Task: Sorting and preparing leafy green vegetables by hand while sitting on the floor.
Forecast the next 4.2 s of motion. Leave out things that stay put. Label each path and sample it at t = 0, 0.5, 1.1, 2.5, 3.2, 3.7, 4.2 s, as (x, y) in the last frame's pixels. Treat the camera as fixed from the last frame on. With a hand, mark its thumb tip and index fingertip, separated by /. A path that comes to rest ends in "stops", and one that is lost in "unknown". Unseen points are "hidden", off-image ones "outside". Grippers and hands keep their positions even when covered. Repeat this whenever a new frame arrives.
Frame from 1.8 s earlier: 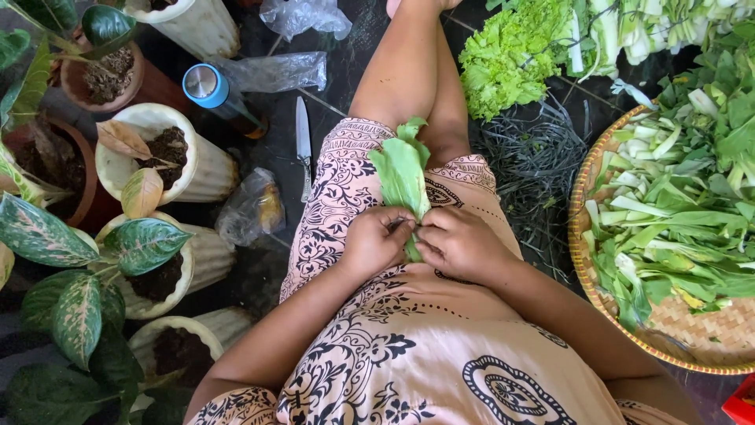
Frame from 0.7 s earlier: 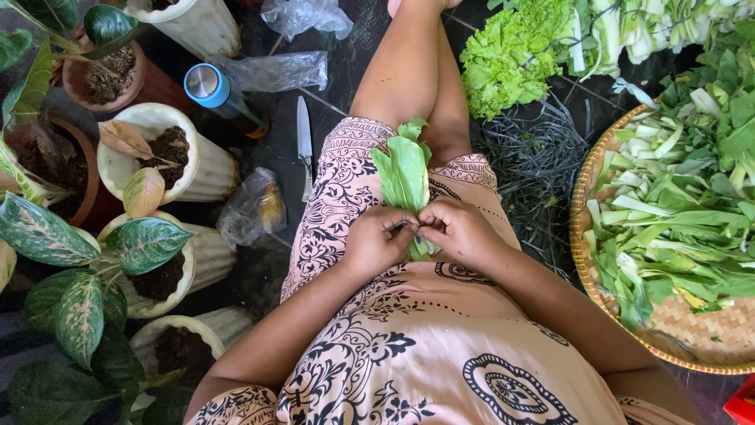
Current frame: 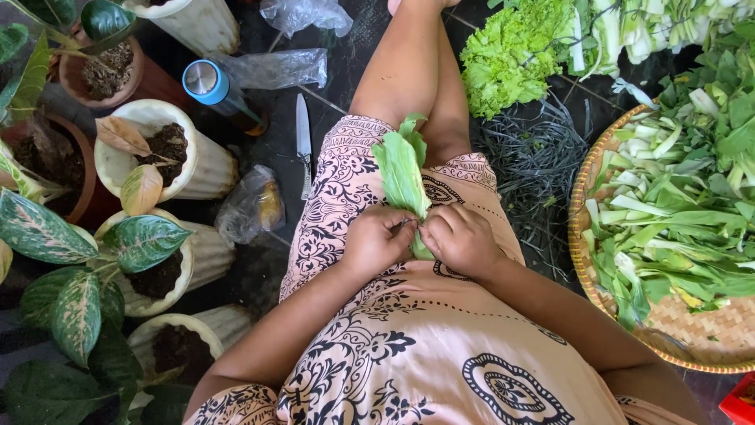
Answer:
right hand: (428, 221)/(432, 229) (422, 226)/(421, 226) (441, 217)/(438, 217) (428, 229)/(422, 222) (424, 240)/(425, 237) stops

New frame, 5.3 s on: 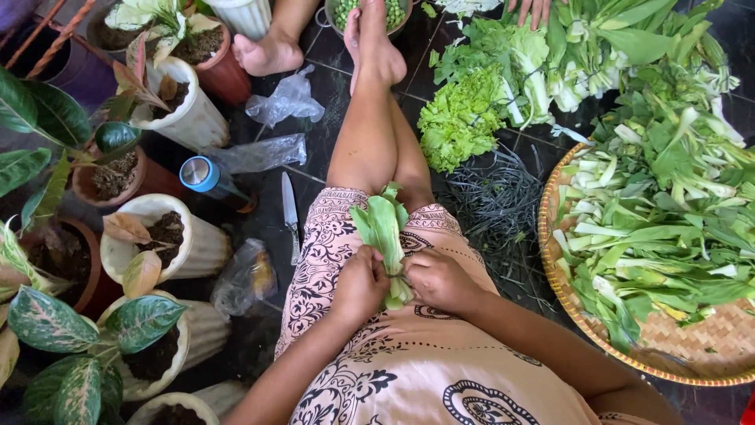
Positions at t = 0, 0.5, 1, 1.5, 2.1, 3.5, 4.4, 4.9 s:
bunch of bok choy leaves: (383, 238) (384, 220) (497, 148) (636, 59) (579, 56) hidden hidden hidden
bunch of bok choy leaves: hidden hidden hidden hidden hidden hidden (657, 257) (384, 225)
left hand: (381, 275)/(378, 262) (381, 255)/(379, 246) (315, 226)/(313, 213) (340, 223)/(341, 212) (348, 223)/(350, 215) (382, 228)/(383, 221) (372, 223)/(372, 214) (410, 241)/(405, 253)
right hand: (405, 275)/(414, 284) (402, 268)/(399, 247) (750, 77)/outside (603, 135)/(609, 125) (587, 113)/(601, 83) (606, 250)/(618, 267) (625, 270)/(622, 284) (394, 283)/(403, 266)

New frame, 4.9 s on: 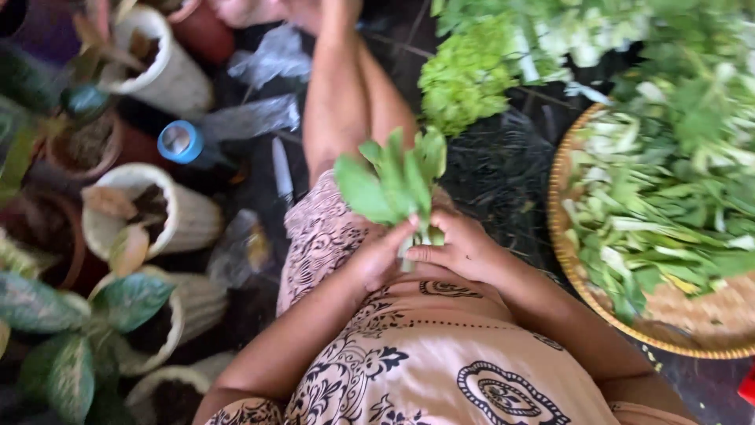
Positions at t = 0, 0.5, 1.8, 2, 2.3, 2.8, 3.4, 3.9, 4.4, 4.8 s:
bunch of bok choy leaves: (396, 191) (381, 208) (378, 206) (376, 205) (378, 205) (380, 211) (385, 194) (370, 187) (389, 179) (381, 196)
left hand: (425, 207)/(418, 221) (402, 225)/(405, 225) (398, 238)/(403, 233) (399, 235)/(407, 230) (396, 236)/(403, 229) (399, 242)/(406, 218) (399, 243)/(406, 218) (368, 222)/(364, 190) (386, 224)/(384, 196) (389, 214)/(393, 216)
right hand: (409, 251)/(417, 234) (412, 248)/(411, 232) (410, 242)/(404, 224) (418, 229)/(412, 213) (405, 240)/(404, 218) (460, 158)/(465, 143) (394, 217)/(404, 194) (381, 239)/(388, 216) (405, 216)/(409, 190) (392, 249)/(392, 228)

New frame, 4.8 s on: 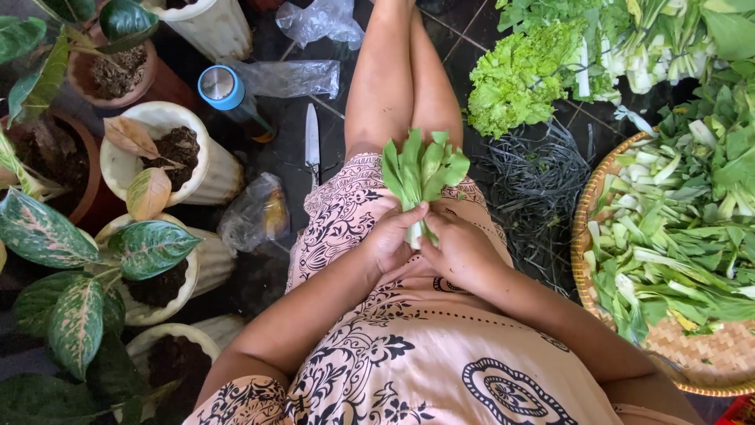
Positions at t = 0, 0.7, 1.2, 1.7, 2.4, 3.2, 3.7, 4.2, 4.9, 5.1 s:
bunch of bok choy leaves: (419, 183) (416, 187) (423, 191) (444, 163) (442, 200) (429, 201) stops
thin dark tie string: hidden hidden (524, 158) hidden hidden hidden (391, 214) (409, 211) (421, 228) (421, 230)
left hand: (422, 203)/(424, 206) (426, 211)/(421, 207) (437, 226)/(428, 219) (456, 221)/(460, 209) (439, 238)/(433, 227) (430, 225)/(425, 224) (431, 232)/(428, 228) (440, 242)/(435, 224) (443, 257)/(415, 216) (420, 248)/(410, 219)
right hand: (423, 239)/(425, 217) (473, 190)/(470, 181) (519, 154)/(517, 153) (467, 209)/(458, 204) (438, 232)/(432, 226) (433, 226)/(427, 225) (411, 226)/(403, 216) (418, 214)/(417, 219) (426, 231)/(426, 236) (425, 235)/(430, 242)

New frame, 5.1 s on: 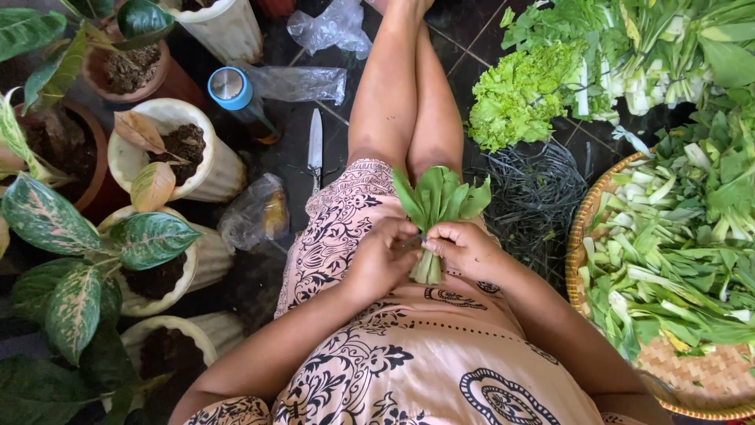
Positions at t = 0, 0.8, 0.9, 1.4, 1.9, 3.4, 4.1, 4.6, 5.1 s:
left hand: (421, 260)/(413, 231) (422, 260)/(421, 253) (425, 259)/(424, 254) (430, 255)/(428, 255) (425, 247)/(424, 247) stops
right hand: (427, 247)/(431, 254) (440, 259)/(439, 252) (440, 262)/(440, 257) (431, 252)/(427, 251) (439, 246)/(434, 243) (440, 245)/(440, 243) (455, 247)/(457, 251) (439, 251)/(440, 244) (432, 248)/(432, 240)

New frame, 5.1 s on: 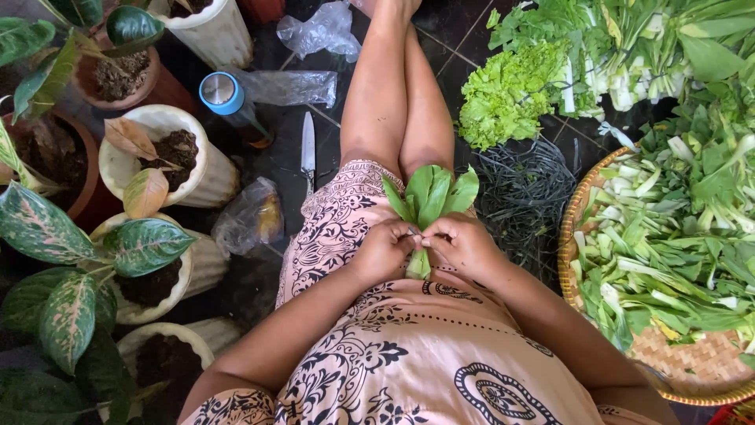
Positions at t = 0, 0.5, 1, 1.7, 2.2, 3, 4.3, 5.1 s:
left hand: (416, 241)/(422, 241) (417, 240)/(423, 238) (412, 248)/(405, 222) (412, 242)/(409, 233) (417, 244)/(417, 244) (419, 242)/(420, 240) (432, 273)/(429, 252) (454, 309)/(457, 306)
right hand: (427, 244)/(426, 236) (424, 248)/(424, 234) (423, 243)/(424, 239) (425, 241)/(421, 243) (426, 241)/(422, 244) (439, 244)/(436, 243) (456, 172)/(462, 161) (484, 155)/(468, 144)

